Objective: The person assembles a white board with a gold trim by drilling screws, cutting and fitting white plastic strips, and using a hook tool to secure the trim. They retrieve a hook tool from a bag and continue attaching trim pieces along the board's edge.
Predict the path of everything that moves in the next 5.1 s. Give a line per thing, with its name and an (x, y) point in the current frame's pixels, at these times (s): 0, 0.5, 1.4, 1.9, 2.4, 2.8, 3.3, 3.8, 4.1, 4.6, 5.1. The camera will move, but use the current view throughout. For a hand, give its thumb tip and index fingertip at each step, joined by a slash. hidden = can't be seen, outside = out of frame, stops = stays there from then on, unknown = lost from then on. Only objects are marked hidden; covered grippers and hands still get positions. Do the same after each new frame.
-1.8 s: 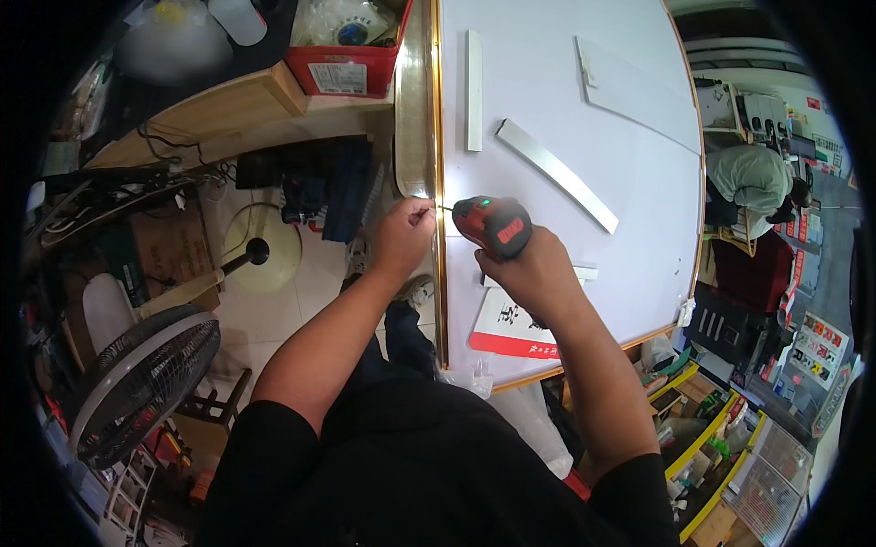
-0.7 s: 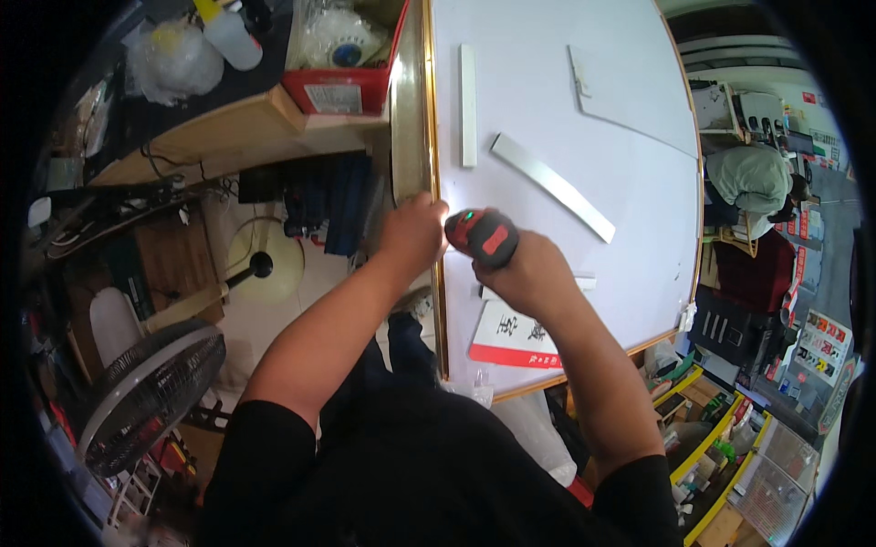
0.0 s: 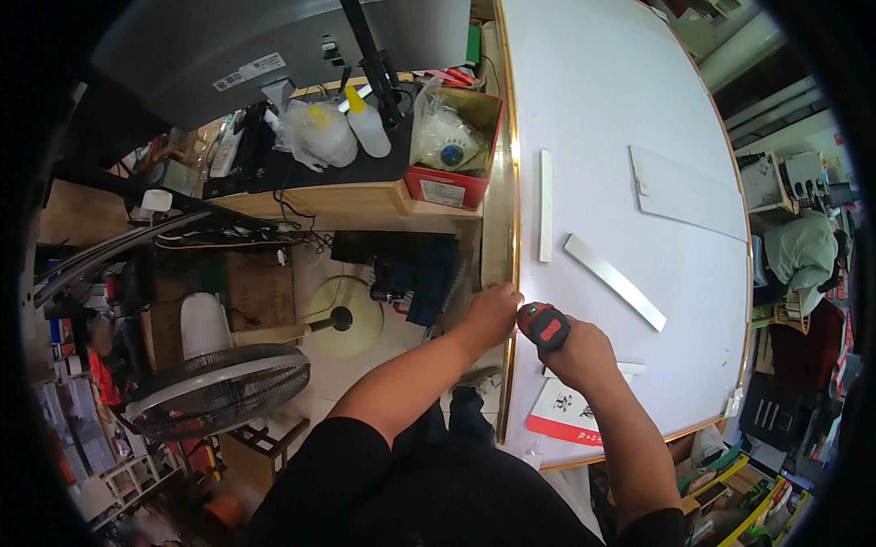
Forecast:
red and black cordless drill: (545, 327) (547, 323) (520, 321) (520, 327) (520, 329) (518, 332) (524, 337) (527, 336) (526, 340) (519, 331) (516, 331)
right hand: (552, 347)/(557, 336) (552, 344)/(558, 336) (536, 346)/(540, 340) (535, 347)/(541, 339) (536, 346)/(541, 341) (533, 349)/(540, 341) (534, 353)/(543, 343) (536, 351)/(544, 342) (535, 355)/(543, 344) (536, 358)/(541, 345) (535, 358)/(537, 351)

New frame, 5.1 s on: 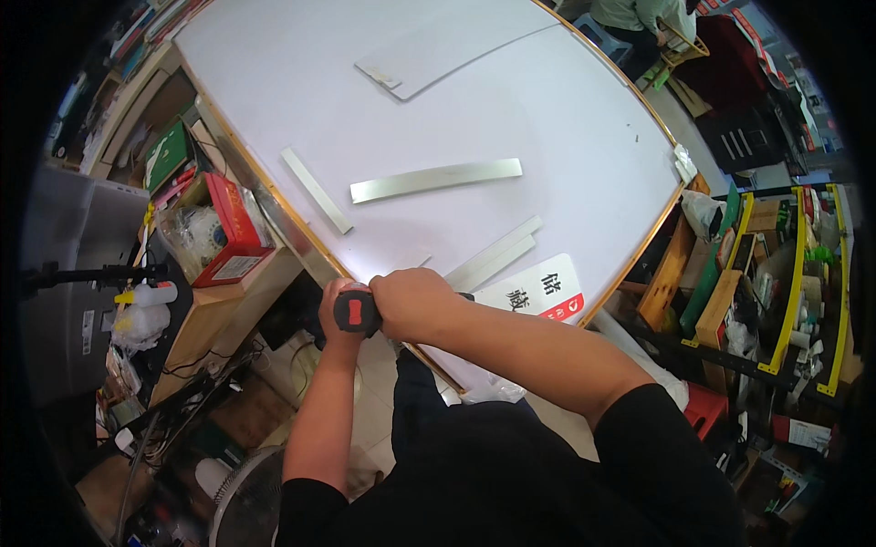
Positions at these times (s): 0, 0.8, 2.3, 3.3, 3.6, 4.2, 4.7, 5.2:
red and black cordless drill: (357, 312) (485, 236) (579, 174) stops
small white plastic strip: (415, 261) (415, 261) (415, 261) (364, 266) (388, 300) (381, 303) (379, 307) (387, 316)
left hand: (367, 293)/(360, 289) (357, 290)/(350, 288) (310, 296)/(311, 295) (335, 304)/(334, 303) (346, 318)/(348, 317) (383, 309)/(377, 326) (382, 313)/(376, 331) (388, 307)/(379, 326)
right hand: (393, 317)/(394, 309) (494, 243)/(488, 210) (507, 229)/(495, 200) (376, 289)/(387, 275) (398, 322)/(406, 307) (392, 317)/(401, 311) (390, 322)/(393, 319) (409, 354)/(412, 330)

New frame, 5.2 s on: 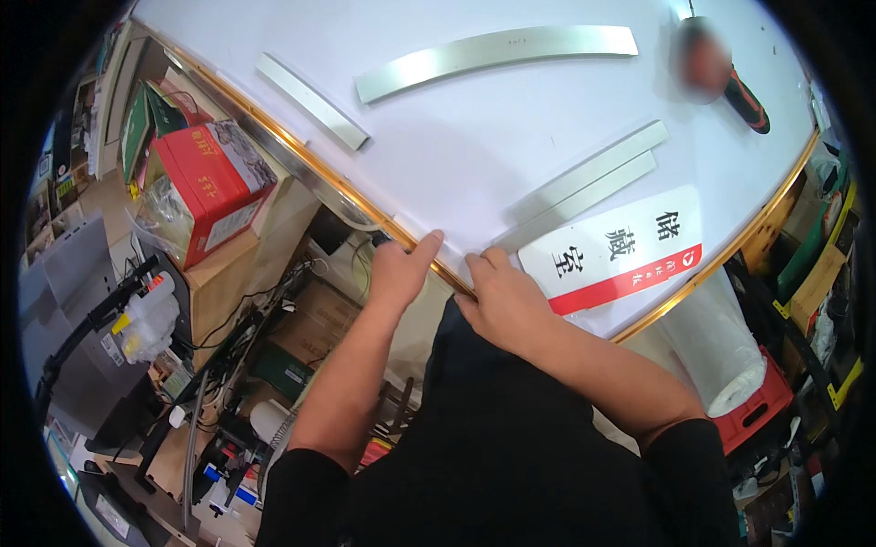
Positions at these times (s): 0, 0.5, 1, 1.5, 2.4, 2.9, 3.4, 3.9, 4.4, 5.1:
small white plastic strip: (437, 249) (438, 246) (422, 243) (416, 246) (418, 222) hidden hidden hidden hidden hidden
left hand: (438, 236)/(429, 255) (439, 229)/(431, 245) (422, 227)/(419, 253) (407, 238)/(409, 245) (421, 249)/(403, 246) (431, 148)/(424, 127) (438, 222)/(418, 191) (451, 157)/(414, 134) (482, 156)/(441, 136) (607, 53)/(564, 20)
right hand: (465, 302)/(471, 267) (468, 303)/(473, 262) (484, 292)/(470, 262) (484, 292)/(479, 258) (557, 363)/(567, 337) (643, 402)/(657, 384) (667, 387)/(673, 372) (716, 310)/(714, 308) (733, 251)/(732, 253) (795, 162)/(792, 166)

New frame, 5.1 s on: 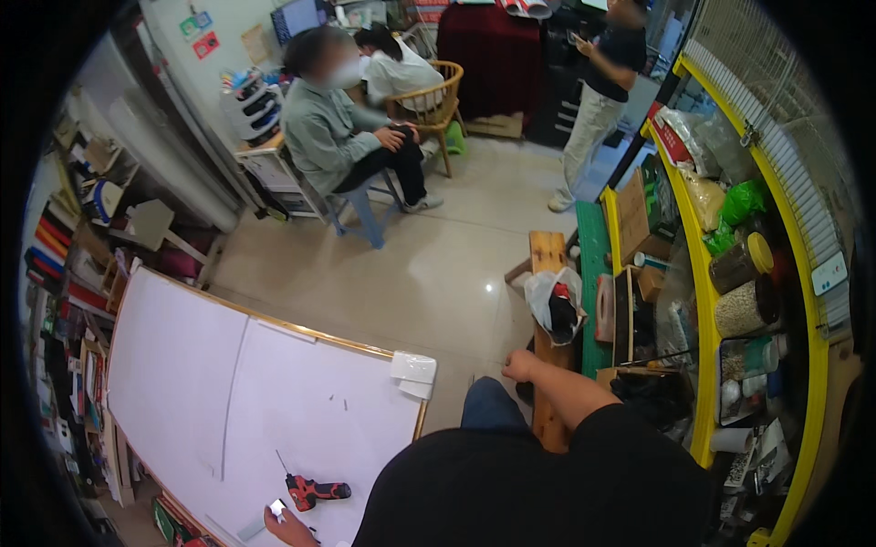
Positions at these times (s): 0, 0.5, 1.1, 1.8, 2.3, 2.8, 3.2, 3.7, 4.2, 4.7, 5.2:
left hand: (281, 511)/(263, 507) (340, 315)/(325, 300) (374, 298)/(364, 298) (370, 272)/(365, 277) (411, 270)/(403, 278) (383, 231)/(383, 240) (397, 210)/(398, 214) (408, 203)/(413, 205) (424, 169)/(426, 176) (345, 90)/(331, 99) (336, 91)/(337, 104)
right hand: (503, 369)/(510, 368) (549, 295)/(553, 298) (544, 254)/(550, 258) (532, 240)/(538, 247) (543, 232)/(549, 238) (513, 169)/(518, 173) (510, 146)/(516, 149) (468, 79)/(470, 82) (398, 31)/(398, 32) (379, 43)/(379, 43) (362, 52)/(361, 53)

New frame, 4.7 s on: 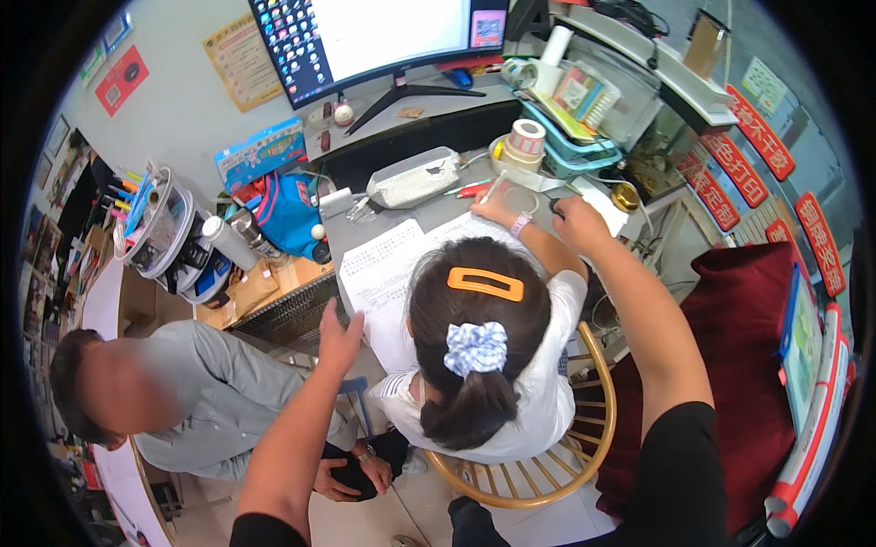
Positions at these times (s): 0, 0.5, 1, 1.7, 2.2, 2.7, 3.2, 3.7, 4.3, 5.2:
red utility knife: (475, 190) (475, 190) (479, 190) (577, 166) (637, 431) outside outside outside outside outside
left hand: (356, 318)/(330, 305) (355, 289)/(345, 313) (356, 292)/(346, 316) (347, 286)/(339, 306) (332, 444)/(328, 432) outside outside outside outside outside
right hand: (556, 219)/(559, 213) (515, 195)/(515, 192) (501, 195)/(497, 189) (578, 176)/(568, 177) (639, 376)/(596, 362) outside outside outside outside outside

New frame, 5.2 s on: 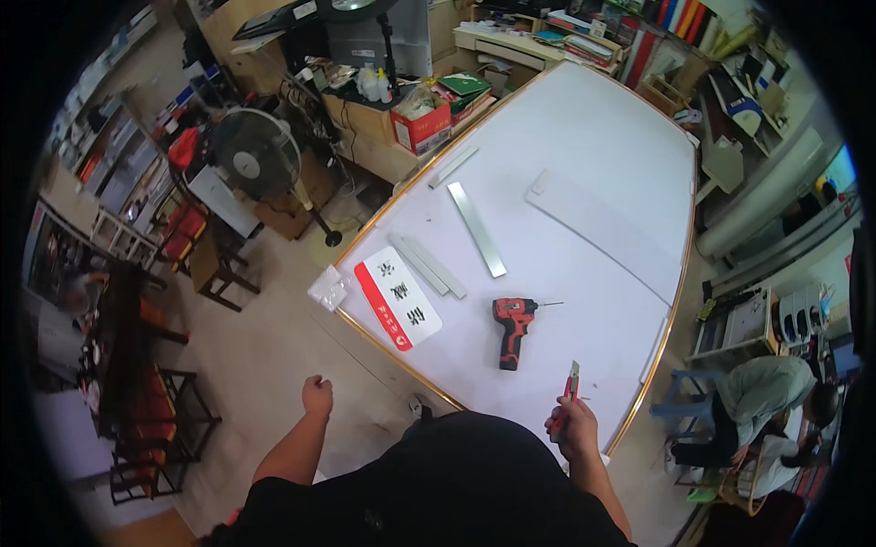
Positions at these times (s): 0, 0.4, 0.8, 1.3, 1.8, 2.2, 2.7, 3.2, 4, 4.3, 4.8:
red utility knife: (568, 398) (501, 346) (410, 291) (400, 264) (390, 249) (387, 250) (404, 230) (398, 242) (395, 230) (393, 217) (397, 214)
left hand: (328, 383)/(321, 377) (306, 393)/(303, 390) (272, 325)/(273, 326) (321, 250)/(325, 252) (402, 227)/(397, 219) (401, 226)/(393, 216) (398, 231)/(403, 232) (397, 230)/(403, 229) (398, 202)/(413, 207) stops
right hand: (565, 398)/(561, 403) (488, 348)/(490, 349) (399, 287)/(401, 287) (388, 260)/(392, 262) (380, 241)/(386, 246) (375, 243)/(380, 246) (395, 224)/(398, 231) (389, 234)/(394, 240) (388, 224)/(390, 233) (387, 217)/(390, 223) (390, 216)/(392, 224)

